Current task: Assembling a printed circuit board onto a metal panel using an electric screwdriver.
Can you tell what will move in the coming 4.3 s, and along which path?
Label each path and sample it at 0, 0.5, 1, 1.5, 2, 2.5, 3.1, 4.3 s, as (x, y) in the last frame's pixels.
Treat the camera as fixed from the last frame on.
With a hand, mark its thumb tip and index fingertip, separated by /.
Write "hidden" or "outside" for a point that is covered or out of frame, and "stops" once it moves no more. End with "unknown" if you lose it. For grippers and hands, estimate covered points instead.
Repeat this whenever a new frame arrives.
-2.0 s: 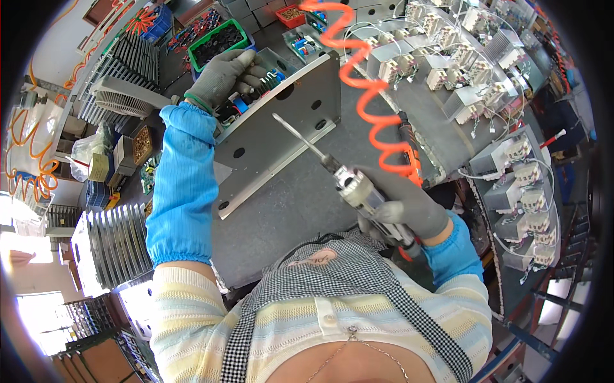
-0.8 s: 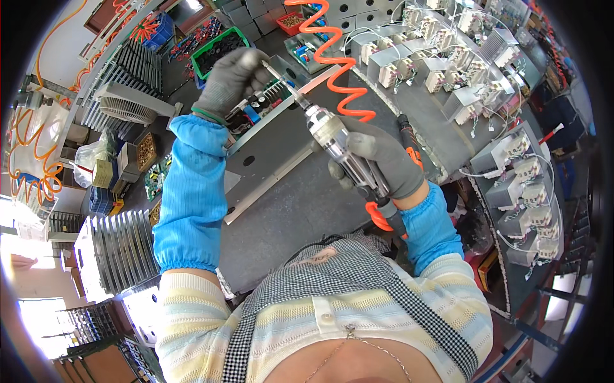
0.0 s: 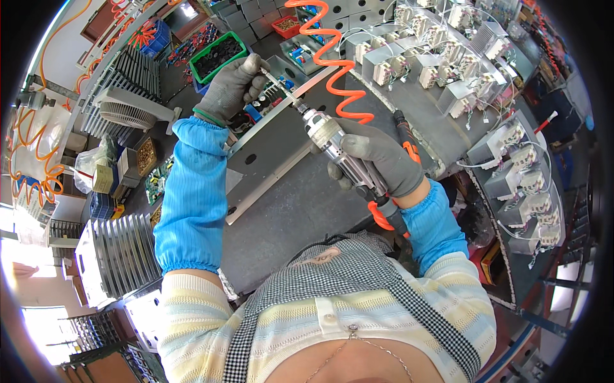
silver air screwdriver with orange coiled hose: (341, 151) (345, 149) (340, 161) (297, 187) (303, 193) (303, 193) (294, 204) (368, 152)
metal panel with green circuit board: (281, 146) (281, 146) (281, 146) (269, 138) (268, 140) (269, 141) (270, 140) (277, 126)
left hand: (255, 55)/(267, 70) (258, 65)/(268, 69) (233, 57)/(233, 55) (228, 81)/(233, 90) (231, 84)/(233, 89) (233, 87)/(233, 89) (233, 82)/(227, 95) (234, 95)/(235, 99)
right hand: (348, 139)/(320, 136) (365, 123)/(324, 131) (351, 155)/(319, 147) (294, 192)/(283, 179) (301, 201)/(288, 180) (298, 195)/(290, 187) (278, 190)/(273, 193) (365, 172)/(355, 171)

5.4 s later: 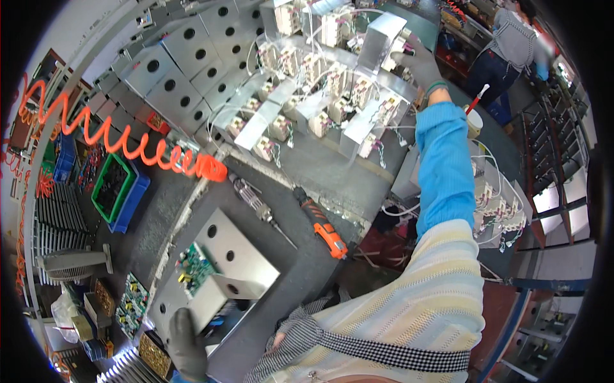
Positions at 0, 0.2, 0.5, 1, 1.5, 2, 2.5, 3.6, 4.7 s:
metal panel with green circuit board: (213, 282) (226, 288) (227, 293) (221, 307) (221, 307) (220, 315) (178, 317) (198, 324) (229, 314)
aluminium heatsink module with white terminals and wire: (386, 43) (383, 47) (396, 39) (250, 262) (207, 374) outside (223, 371) (225, 351) (226, 351)
left hand: (192, 331)/(184, 311) (239, 337)/(229, 320) (247, 345)/(231, 323) (280, 320)/(201, 281) (218, 359)/(206, 342) (225, 360)/(208, 353) outside/(216, 377) (210, 342)/(203, 326) (208, 361)/(209, 360)
right hand: (397, 56)/(403, 38) (392, 54)/(400, 39) (408, 47)/(417, 32) (286, 260)/(267, 207) outside/(196, 379) (252, 339)/(226, 332) (226, 321)/(195, 315) (241, 333)/(212, 336) (257, 243)/(254, 223)

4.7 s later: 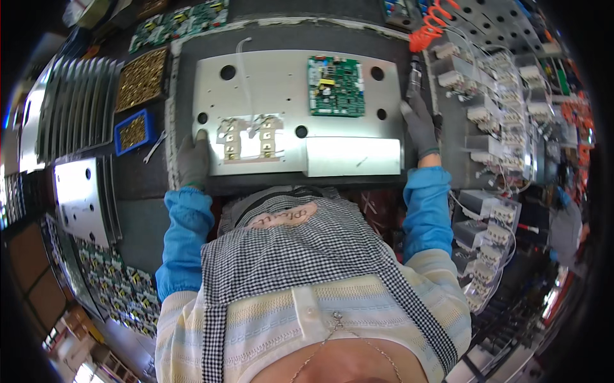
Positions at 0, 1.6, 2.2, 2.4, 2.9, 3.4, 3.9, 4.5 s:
left hand: (202, 132)/(196, 135) (202, 132)/(202, 138) (203, 130)/(202, 134) (203, 131)/(202, 134) (202, 130)/(201, 134) (202, 129)/(203, 135) (203, 129)/(203, 135) (209, 131)/(210, 134)
right hand: (404, 104)/(410, 94) (396, 125)/(387, 119) (396, 124)/(387, 119) (396, 124)/(388, 118) (395, 124)/(388, 117) (395, 121)/(389, 114) (396, 115)/(396, 107) (227, 197)/(222, 180)

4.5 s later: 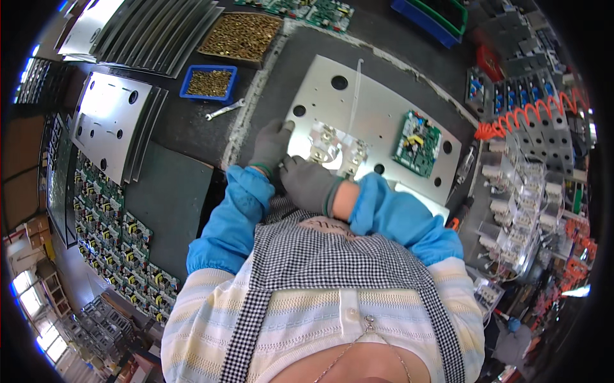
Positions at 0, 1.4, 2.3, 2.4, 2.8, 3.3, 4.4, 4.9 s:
silver air screwdriver with orange coiled hose: (465, 166) (465, 166) (470, 150) (466, 159) (486, 139) (382, 89) (379, 86) (360, 93)
left hand: (291, 123)/(286, 125) (244, 43)/(251, 40) (307, 119)/(307, 111) (308, 121)/(309, 114) (316, 117)/(317, 110) (318, 120)/(322, 112) (314, 117)/(315, 109) (307, 111)/(307, 106)
right hand: (289, 196)/(289, 177) (288, 186)/(288, 178) (462, 146)/(473, 146) (455, 157)/(465, 157) (487, 144)/(483, 139) (371, 83)/(378, 55) (364, 78)/(378, 54) (336, 91)/(350, 64)

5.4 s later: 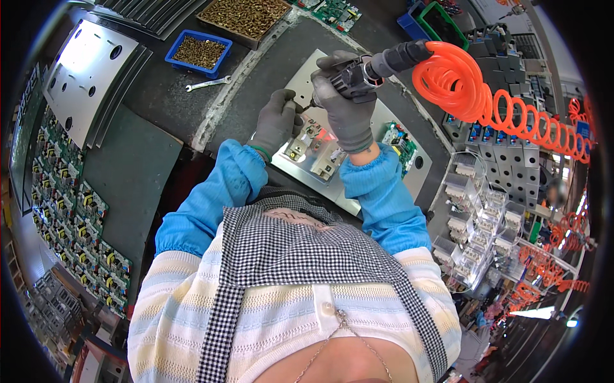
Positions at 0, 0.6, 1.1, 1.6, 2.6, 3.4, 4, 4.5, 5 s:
silver air screwdriver with orange coiled hose: (353, 79) (398, 85) (398, 89) (400, 95) (411, 113) (409, 206) (390, 215) (395, 212) (437, 224)
left hand: (292, 104)/(296, 97) (292, 97)/(297, 95) (287, 96)/(296, 100) (304, 112)/(305, 107) (306, 110)/(301, 96) (293, 100)/(298, 98) (291, 96)/(298, 94) (272, 99)/(280, 92) (315, 176)/(322, 186)
right hand: (316, 80)/(331, 60) (362, 72)/(380, 46) (399, 75)/(412, 62) (401, 78)/(405, 73) (412, 93)/(417, 90) (381, 192)/(403, 175) (352, 204)/(373, 185) (356, 202)/(378, 180) (425, 204)/(443, 180)

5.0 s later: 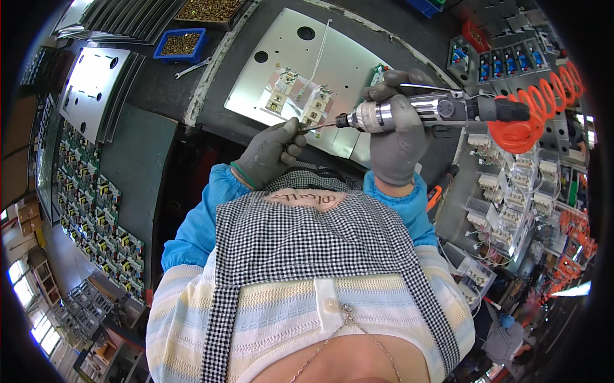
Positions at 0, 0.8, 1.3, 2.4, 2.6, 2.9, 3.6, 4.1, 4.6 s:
silver air screwdriver with orange coiled hose: (413, 112) (422, 107) (406, 80) (407, 77) (415, 95) (403, 96) (336, 64) (294, 71) (264, 73)
left hand: (292, 120)/(303, 131) (302, 108)/(316, 130) (306, 128)/(319, 127) (298, 117)/(311, 120) (296, 114)/(309, 122) (293, 112)/(306, 122) (255, 111)/(276, 126) (249, 118)/(258, 119) (249, 120)/(258, 121)
right hand: (400, 103)/(414, 70) (420, 93)/(428, 74) (380, 68)/(399, 53) (386, 63)/(397, 48) (406, 78)/(418, 57) (390, 83)/(404, 62) (323, 53)/(333, 33) (261, 76)/(276, 43) (233, 90)/(238, 58)

